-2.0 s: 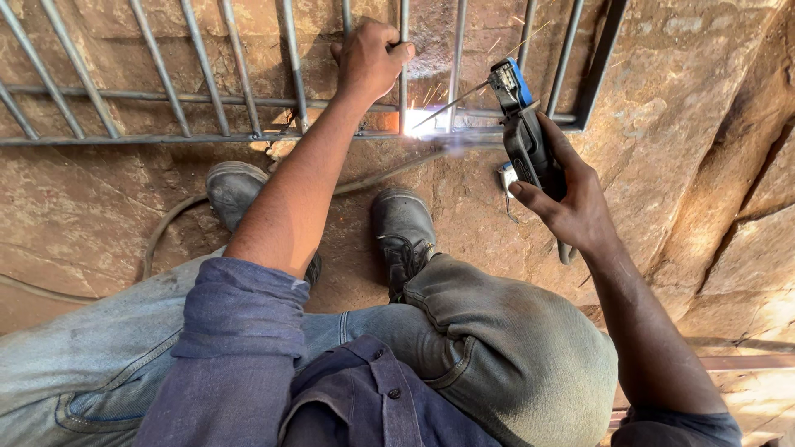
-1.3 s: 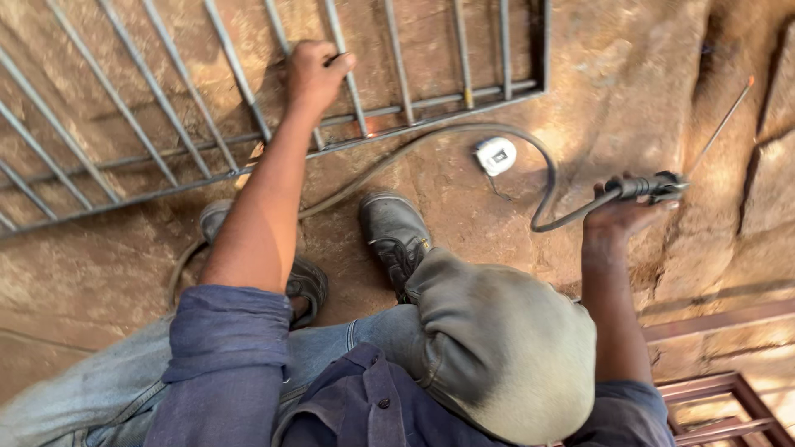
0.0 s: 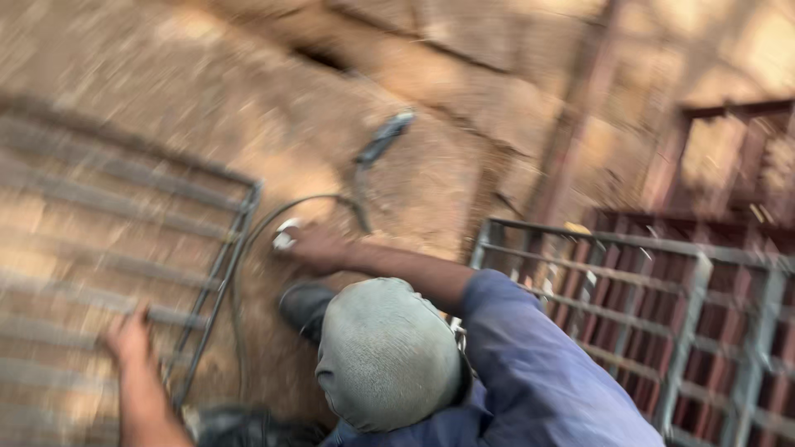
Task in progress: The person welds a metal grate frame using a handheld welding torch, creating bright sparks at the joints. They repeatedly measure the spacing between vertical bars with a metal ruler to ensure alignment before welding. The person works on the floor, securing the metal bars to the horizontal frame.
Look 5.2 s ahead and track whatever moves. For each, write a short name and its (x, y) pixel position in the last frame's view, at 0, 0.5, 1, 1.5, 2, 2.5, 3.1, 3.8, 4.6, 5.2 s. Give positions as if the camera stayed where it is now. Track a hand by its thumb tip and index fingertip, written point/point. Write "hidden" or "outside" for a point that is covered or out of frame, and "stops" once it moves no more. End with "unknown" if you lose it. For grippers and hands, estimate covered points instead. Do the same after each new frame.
white and blue tape measure: (287, 235) (291, 232) (124, 197) (100, 117) (265, 116) (269, 86) (268, 107) (248, 162) (244, 165) (266, 189)
left hand: (149, 284)/(142, 301) (79, 319)/(73, 317) (54, 276)/(49, 266) (71, 126)/(40, 82) (116, 153)/(75, 168) (195, 203)/(189, 219) (191, 209)/(188, 222) (193, 211)/(193, 224) (194, 214)/(194, 226) (202, 216)/(204, 227)
right hand: (292, 270)/(263, 250) (306, 246)/(272, 228) (127, 208)/(95, 175) (95, 126)/(72, 100) (262, 122)/(239, 111) (265, 97)/(258, 106) (270, 111)/(261, 123) (267, 153)/(244, 171) (264, 160)/(242, 171) (323, 211)/(303, 218)

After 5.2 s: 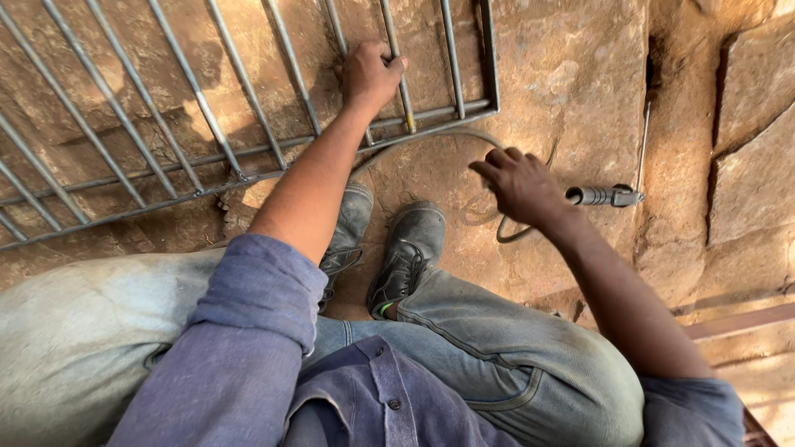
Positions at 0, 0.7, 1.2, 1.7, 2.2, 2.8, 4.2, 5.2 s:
black and blue welding electrode holder: (604, 196) (600, 200) (636, 167) (522, 88) (512, 90) (512, 99) (541, 104) (575, 170)
white and blue tape measure: (498, 125) (486, 169) stops
left hand: (409, 58)/(397, 67) (405, 74)/(396, 79) (406, 72)/(396, 77) (408, 70)/(399, 73) (408, 71)/(399, 76) (406, 71)/(398, 75) (406, 67)/(396, 76) (403, 62)/(385, 50)
right hand: (491, 180)/(470, 163) (636, 230)/(593, 213) (669, 173)/(652, 160) (530, 133)/(560, 96) (519, 131)/(545, 102) (514, 137)/(543, 109) (536, 142)/(568, 110) (485, 192)/(486, 152)

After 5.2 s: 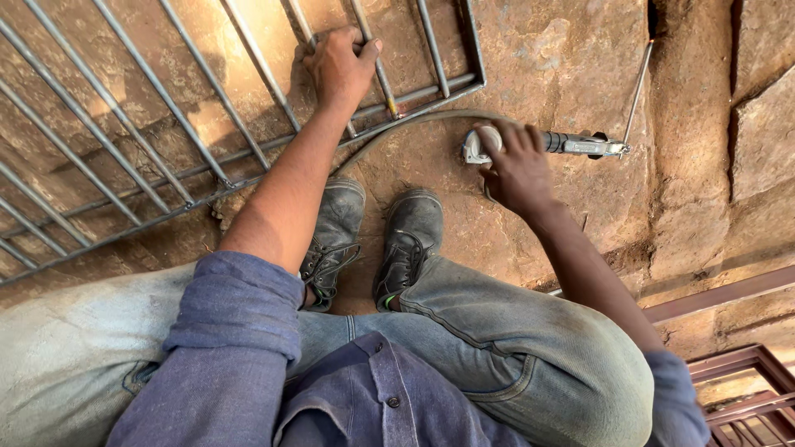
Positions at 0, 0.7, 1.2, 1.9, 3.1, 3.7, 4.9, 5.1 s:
white and blue tape measure: (482, 145) (515, 14) (590, 22) (598, 20) (563, 29) (623, 4) (465, 179) (465, 179)
left hand: (383, 41)/(363, 30) (469, 13)/outside outside (432, 0)/(425, 14) (426, 8)/(421, 16) (424, 14)/(417, 20) (427, 26)/(422, 37) (425, 34)/(422, 45)
right hand: (486, 170)/(483, 128) (490, 34)/outside (568, 11)/outside (584, 6)/(557, 7) (549, 16)/(524, 14) outside (526, 169)/(510, 169) (594, 172)/(561, 173)

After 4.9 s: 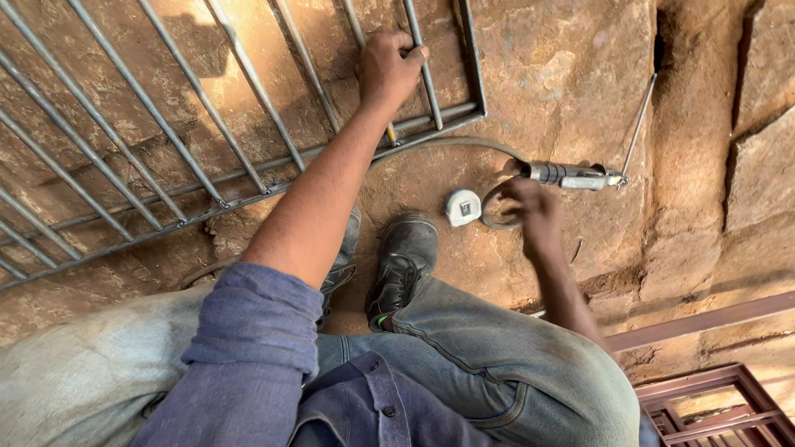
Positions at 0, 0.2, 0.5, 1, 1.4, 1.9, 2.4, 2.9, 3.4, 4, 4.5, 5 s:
black and blue welding electrode holder: (571, 176) (568, 176) (572, 175) (645, 79) (566, 77) (558, 79) (543, 81) (530, 79) (536, 76) (585, 193) (529, 198) (529, 198)
right hand: (523, 190)/(507, 187) (591, 194)/(558, 191) (600, 176)/(587, 171) (627, 116)/(671, 64) (555, 119)/(585, 63) (548, 122)/(574, 65) (532, 130)/(559, 65) (522, 127)/(546, 60) (524, 123)/(550, 59) (590, 183)/(593, 172) (531, 211)/(572, 201) (470, 201)/(446, 177)

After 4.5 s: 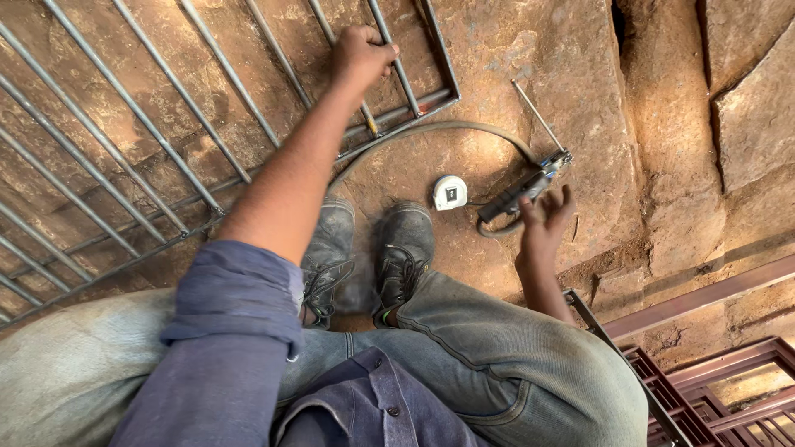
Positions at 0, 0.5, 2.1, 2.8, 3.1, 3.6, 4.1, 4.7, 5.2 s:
white and blue tape measure: (450, 192) (444, 187) (40, 137) (90, 66) (63, 126) (137, 87) (310, 56) (365, 61) (354, 76)
right hand: (524, 199)/(563, 184) (462, 197)/(436, 176) (91, 101)/(58, 108) (138, 63)/(116, 36) (77, 128)/(43, 81) (136, 104)/(126, 60) (319, 58)/(309, 45) (365, 70)/(360, 55) (349, 91)/(338, 78)

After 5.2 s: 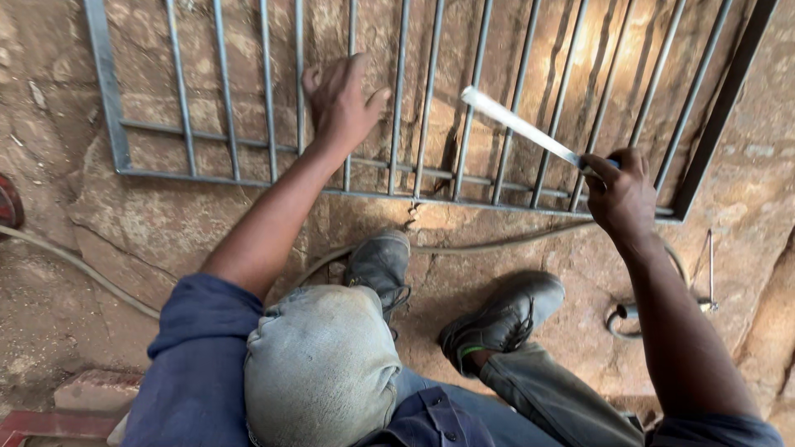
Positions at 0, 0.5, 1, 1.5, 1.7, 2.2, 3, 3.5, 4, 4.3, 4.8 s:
black and blue welding electrode holder: (634, 310) (634, 310) (634, 310) (634, 310) (634, 310) (634, 310) (634, 310) (657, 309) (707, 269) (635, 163) (423, 148)
white and blue tape measure: (601, 169) (567, 184) (535, 183) (526, 189) (526, 189) (525, 189) (507, 260) stops
left hand: (389, 95)/(365, 63) (405, 106)/(387, 115) (396, 105)/(382, 114) (385, 106)/(376, 114) (386, 106)/(374, 112) (385, 106)/(374, 114) (379, 109)/(368, 119) (380, 110)/(369, 118) (384, 110)/(374, 116) (386, 108)/(375, 114) (388, 109)/(378, 107)
right hand: (585, 175)/(583, 162) (563, 188)/(547, 186) (542, 194)/(518, 189) (534, 201)/(510, 192) (532, 198)/(510, 189) (532, 201)/(510, 190) (554, 251)/(535, 225) (690, 310)/(677, 306) (771, 270)/(737, 247) (663, 193)/(652, 168) (478, 209)/(501, 178)

